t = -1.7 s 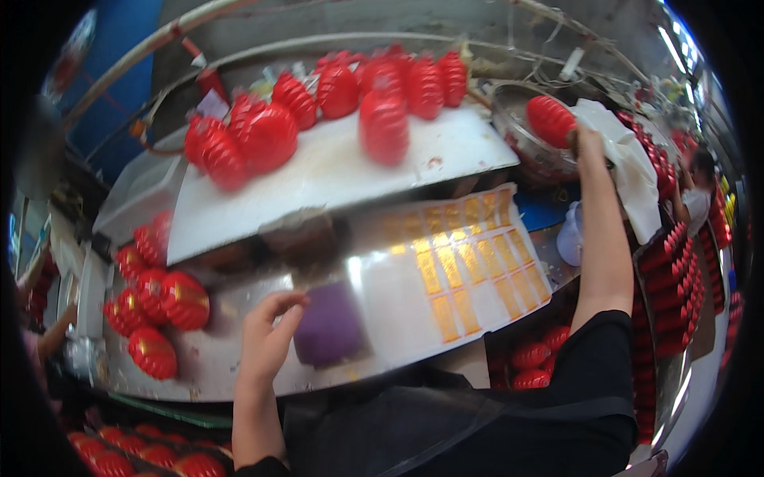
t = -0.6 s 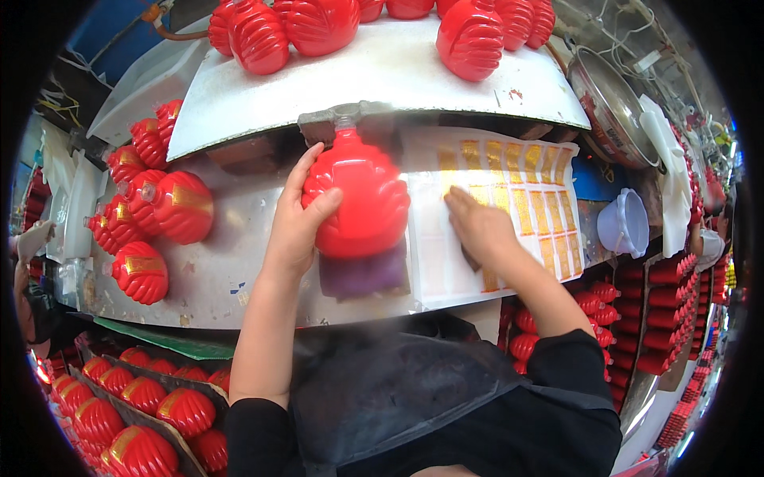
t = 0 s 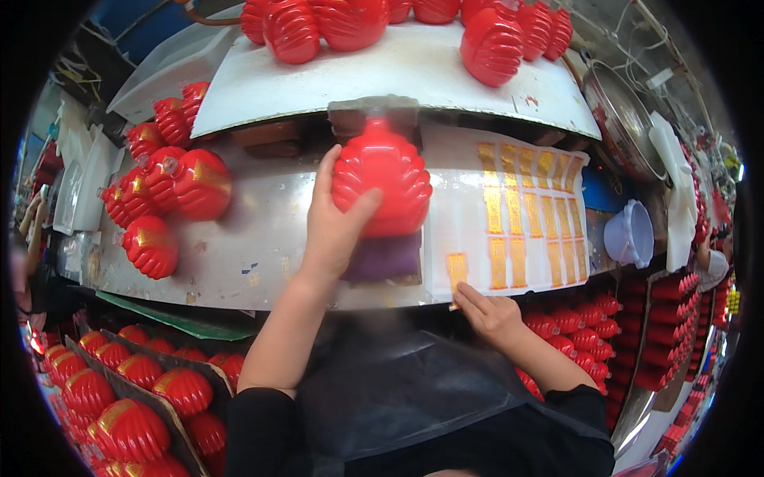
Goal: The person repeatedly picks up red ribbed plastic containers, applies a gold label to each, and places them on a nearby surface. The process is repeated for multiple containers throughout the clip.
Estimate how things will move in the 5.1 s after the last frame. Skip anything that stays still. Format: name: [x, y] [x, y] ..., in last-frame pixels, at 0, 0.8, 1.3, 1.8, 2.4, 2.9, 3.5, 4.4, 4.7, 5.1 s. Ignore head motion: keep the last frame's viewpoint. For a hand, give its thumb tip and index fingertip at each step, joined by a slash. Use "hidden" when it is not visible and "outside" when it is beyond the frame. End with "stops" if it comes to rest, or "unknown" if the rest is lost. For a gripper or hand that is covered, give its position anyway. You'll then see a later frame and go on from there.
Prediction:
gold label: [457, 273] [381, 172] [383, 182] stops
brown flat scraper: hidden hidden [432, 235] [451, 236] [440, 249] [447, 245] [438, 250] [384, 180] [383, 242] [405, 233]
left hand: [378, 189]/[341, 149] [371, 160]/[343, 130] [383, 196]/[375, 143] [364, 185]/[358, 136] [373, 196]/[357, 142] [362, 187]/[352, 142] [381, 198]/[354, 141] [375, 193]/[365, 144] [353, 179]/[365, 144] [342, 177]/[364, 144]
right hand: [461, 306]/[457, 294] [410, 218]/[386, 195] [408, 184]/[399, 145] [411, 182]/[406, 141] [402, 207]/[407, 142] [411, 190]/[408, 138] [399, 207]/[410, 138] [413, 191]/[400, 184] [414, 242]/[406, 238] [422, 239]/[412, 226]

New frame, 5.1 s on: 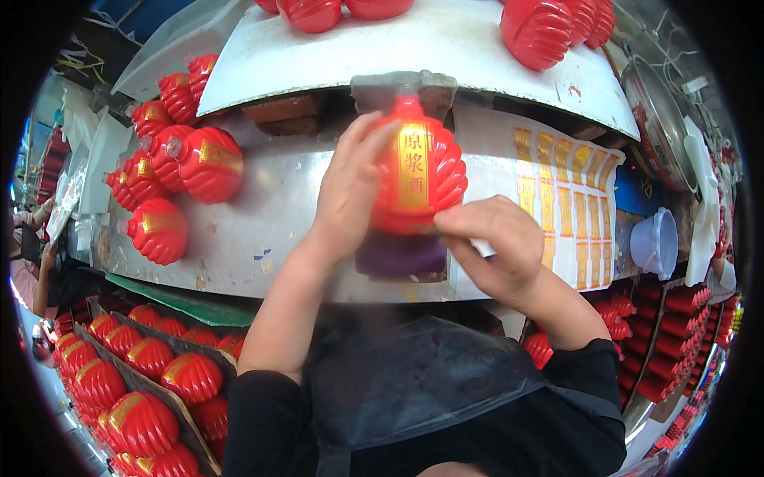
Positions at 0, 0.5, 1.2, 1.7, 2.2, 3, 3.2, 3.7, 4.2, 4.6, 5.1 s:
red ribbed bottle: [413, 169] [411, 179] [413, 189] [413, 205] [396, 180] [396, 184] [408, 172] [405, 191] [414, 196] [285, 215] [195, 231]
gold label: [413, 167] [415, 187] [411, 193] [413, 217] [393, 181] [404, 179] [412, 177] [421, 192] [359, 199] [308, 205] [209, 221]
brown flat scraper: [434, 229] [416, 135] [432, 106] [418, 136] [415, 251] [440, 184] [448, 172] [462, 149] [462, 181] [484, 164] [506, 102]
left hand: [367, 166]/[391, 125] [404, 185]/[372, 108] [422, 181]/[387, 93] [428, 166]/[412, 108] [381, 110]/[371, 93] [375, 114]/[363, 104] [386, 121]/[372, 107] [390, 130]/[376, 111] [416, 153]/[398, 127] [239, 197]/[221, 178] [164, 218]/[158, 216]
right hand: [452, 236]/[443, 224] [417, 131]/[406, 103] [442, 110]/[439, 82] [437, 136]/[429, 105] [441, 260]/[435, 260] [435, 201]/[426, 182] [400, 247]/[377, 236] [460, 151]/[465, 126] [468, 160]/[466, 130] [495, 155]/[484, 128] [471, 30]/[468, 39]

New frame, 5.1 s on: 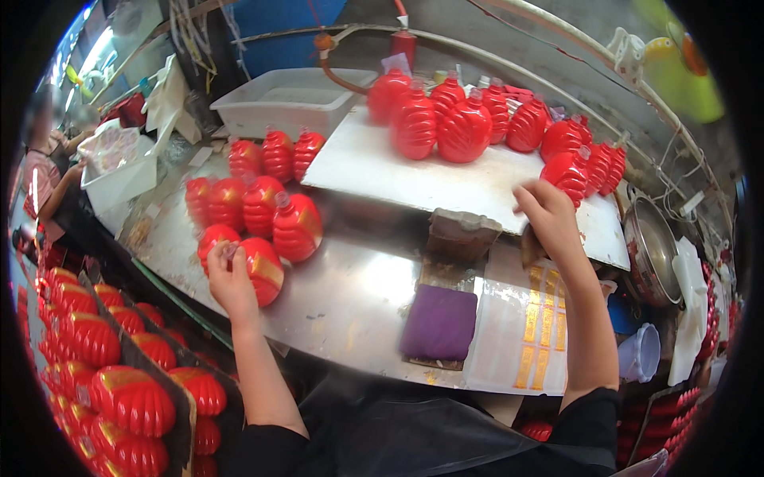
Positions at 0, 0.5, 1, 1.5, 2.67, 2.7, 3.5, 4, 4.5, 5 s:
red ribbed bottle: [464, 130] [463, 135] [596, 199] [662, 248] [661, 231] [656, 230] [446, 282] [451, 280] [455, 286] [456, 285]
gold label: [524, 367] [524, 367] [524, 367] [524, 367] [524, 367] [524, 367] [524, 367] [519, 368] [467, 272] [462, 284]
brown flat scraper: [531, 244] [475, 137] [600, 211] [664, 272] [676, 281] [673, 283] [520, 409] [529, 407] [513, 381] [488, 340]
left hand: [236, 247]/[229, 242] [247, 255]/[235, 242] [317, 266]/[317, 255] [365, 281]/[371, 275] [448, 313]/[462, 300] [454, 316]/[470, 302] [443, 273]/[434, 236] [451, 284]/[431, 241] [454, 265]/[439, 228] [455, 280]/[459, 236]
right hand: [520, 191]/[516, 196] [460, 102]/[475, 93] [644, 184]/[640, 198] [678, 259]/[673, 263] [687, 242]/[685, 249] [684, 239]/[681, 245] [516, 381]/[522, 370] [525, 363]/[519, 368] [480, 302]/[468, 288] [476, 309]/[486, 283]

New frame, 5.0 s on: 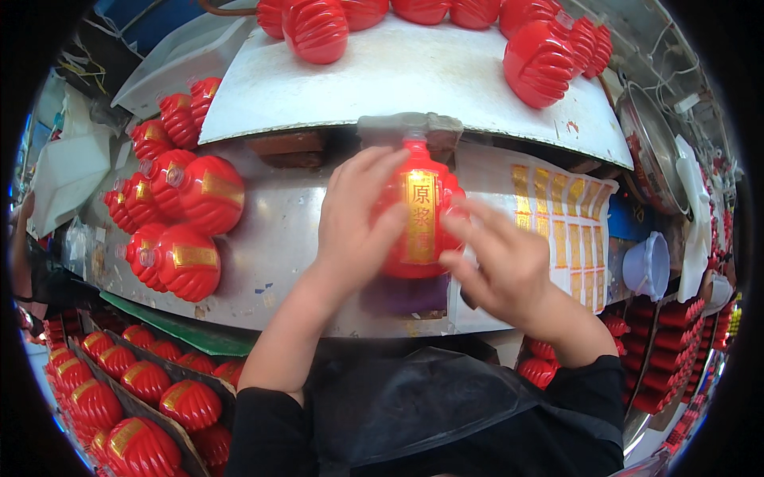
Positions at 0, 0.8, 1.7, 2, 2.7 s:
left hand: [410, 212]/[400, 151] [408, 233]/[390, 165] [391, 217]/[380, 161] [398, 219]/[383, 160] [412, 228]/[382, 160]
right hand: [445, 251]/[452, 214] [441, 244]/[450, 174] [444, 226]/[447, 166] [440, 227]/[448, 165] [433, 236]/[449, 168]

